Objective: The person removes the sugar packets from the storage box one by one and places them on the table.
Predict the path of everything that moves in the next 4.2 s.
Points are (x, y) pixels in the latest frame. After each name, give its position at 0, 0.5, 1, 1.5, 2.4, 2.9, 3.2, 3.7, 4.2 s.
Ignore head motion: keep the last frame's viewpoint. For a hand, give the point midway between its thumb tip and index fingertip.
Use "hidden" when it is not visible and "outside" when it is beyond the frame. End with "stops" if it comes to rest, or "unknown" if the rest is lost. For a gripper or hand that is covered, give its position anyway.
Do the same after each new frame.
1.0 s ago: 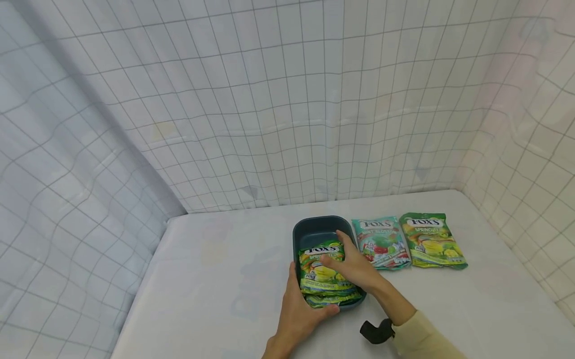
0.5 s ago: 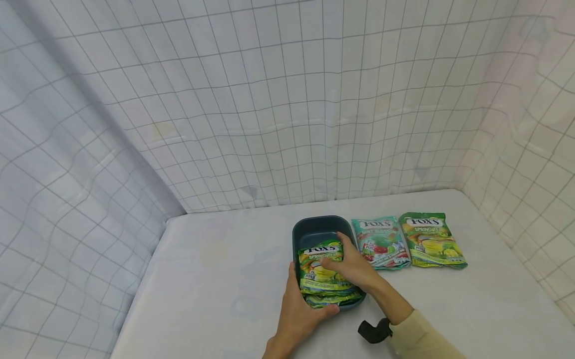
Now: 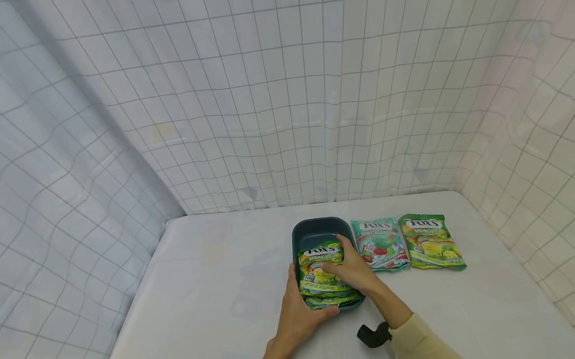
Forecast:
green Fox's Spring Tea candy packet: (323, 270) (323, 269) (323, 269) (323, 268) (323, 269) (324, 265) (325, 262) (330, 259) (333, 258)
right hand: (321, 248) (324, 247) (317, 253) (312, 259) (312, 258) (314, 256) (317, 253) (322, 250) (325, 248)

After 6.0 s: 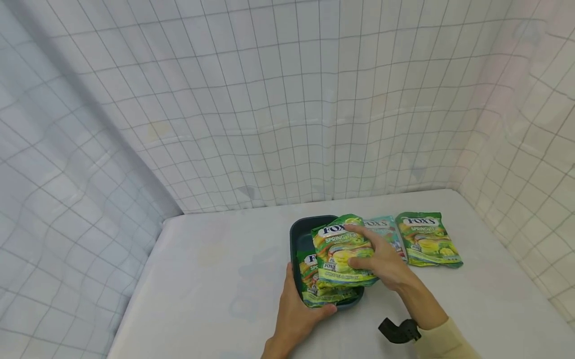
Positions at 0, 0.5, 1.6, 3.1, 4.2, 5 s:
green Fox's Spring Tea candy packet: (344, 252) (357, 251) (387, 256) (392, 283) (391, 292) (391, 292)
right hand: (336, 242) (349, 242) (380, 247) (386, 272) (381, 284) (387, 270)

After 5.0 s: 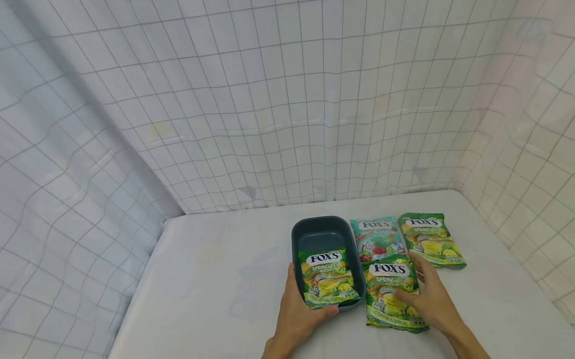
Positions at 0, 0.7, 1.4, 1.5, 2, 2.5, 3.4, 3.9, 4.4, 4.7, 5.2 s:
right hand: (390, 271) (388, 260) (381, 253) (379, 252) (373, 246) (357, 241) (340, 242) (336, 243) (333, 244) (331, 243) (326, 246)

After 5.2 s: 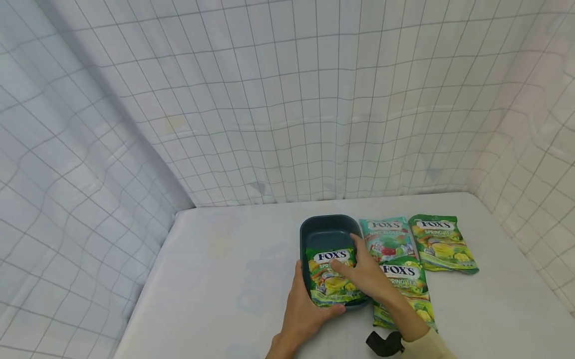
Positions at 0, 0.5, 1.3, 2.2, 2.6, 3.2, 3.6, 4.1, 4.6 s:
green Fox's Spring Tea candy packet: (335, 277) (335, 277) (333, 276) (331, 273) (332, 271) (335, 261) (340, 259) (348, 256) (360, 256)
right hand: (334, 245) (331, 250) (330, 255) (328, 256) (322, 263) (330, 252) (336, 250) (344, 248) (356, 247)

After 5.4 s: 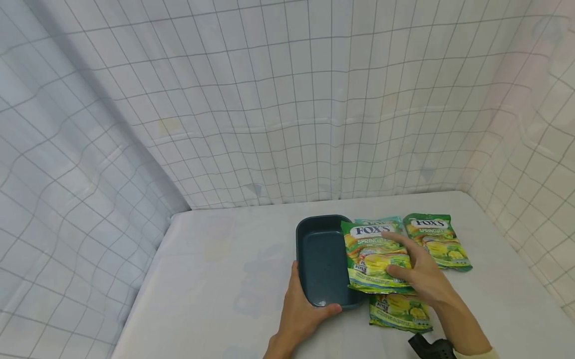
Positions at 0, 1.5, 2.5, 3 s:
green Fox's Spring Tea candy packet: (378, 257) (431, 264) (449, 282) (453, 289)
right hand: (373, 250) (428, 257) (446, 272) (450, 279)

